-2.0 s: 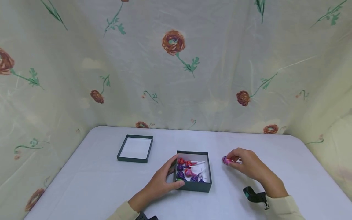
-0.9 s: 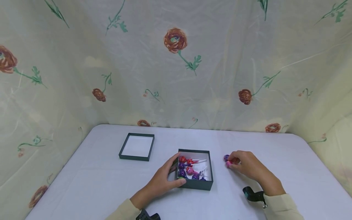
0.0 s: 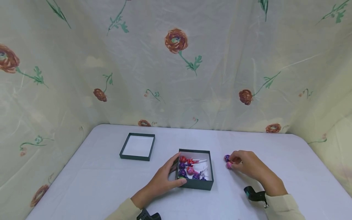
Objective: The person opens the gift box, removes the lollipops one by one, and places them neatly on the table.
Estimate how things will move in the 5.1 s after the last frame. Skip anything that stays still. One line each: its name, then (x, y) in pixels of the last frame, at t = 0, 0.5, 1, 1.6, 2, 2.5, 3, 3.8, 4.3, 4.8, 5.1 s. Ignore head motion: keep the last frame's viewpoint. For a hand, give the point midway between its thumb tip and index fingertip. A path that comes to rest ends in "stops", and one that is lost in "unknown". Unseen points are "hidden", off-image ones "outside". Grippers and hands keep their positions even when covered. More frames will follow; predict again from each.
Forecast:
right hand: (229, 161) (228, 160) (226, 158) (218, 156) (210, 156) (201, 161) (196, 165) (192, 166) stops

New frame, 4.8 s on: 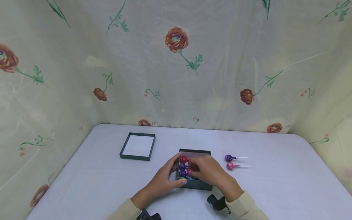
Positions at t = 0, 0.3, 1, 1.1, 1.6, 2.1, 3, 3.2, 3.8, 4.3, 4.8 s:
pink and red lollipop: (189, 171) (189, 172) (189, 172) (189, 172) (189, 172) (190, 171) (188, 165) (189, 162) (197, 157) (207, 153) (226, 159)
right hand: (193, 167) (193, 168) (192, 168) (192, 168) (193, 168) (191, 168) (191, 161) (191, 158) (198, 154) (208, 151) (225, 157)

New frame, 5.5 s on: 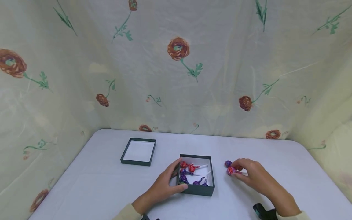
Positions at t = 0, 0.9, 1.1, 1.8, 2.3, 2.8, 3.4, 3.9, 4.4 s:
right hand: (231, 167) (231, 171) (231, 171) (230, 173) (230, 173) (230, 172) (230, 171) (225, 172) (217, 169)

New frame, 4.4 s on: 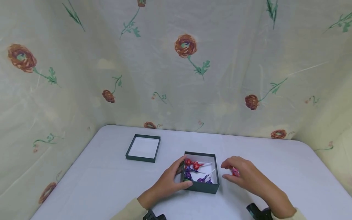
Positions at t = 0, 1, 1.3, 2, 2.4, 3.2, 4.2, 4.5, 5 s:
right hand: (222, 168) (203, 163) (201, 162) (198, 162) (198, 162) (198, 164) (199, 163) (199, 162) (202, 160)

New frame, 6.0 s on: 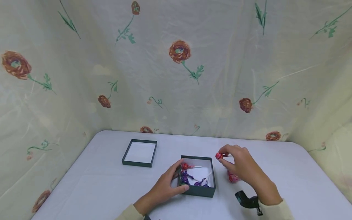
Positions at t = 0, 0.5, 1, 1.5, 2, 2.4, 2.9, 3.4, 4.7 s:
red lollipop: (219, 156) (226, 153) (228, 156) (227, 157) (226, 159) stops
right hand: (219, 154) (226, 152) (227, 153) (226, 154) (227, 156) (227, 156) (227, 155) (226, 153) (208, 161)

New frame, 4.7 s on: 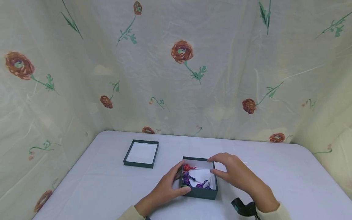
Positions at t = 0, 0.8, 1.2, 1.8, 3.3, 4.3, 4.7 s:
right hand: (210, 163) (200, 173) (200, 175) (201, 179) (202, 182) (200, 180) (198, 179)

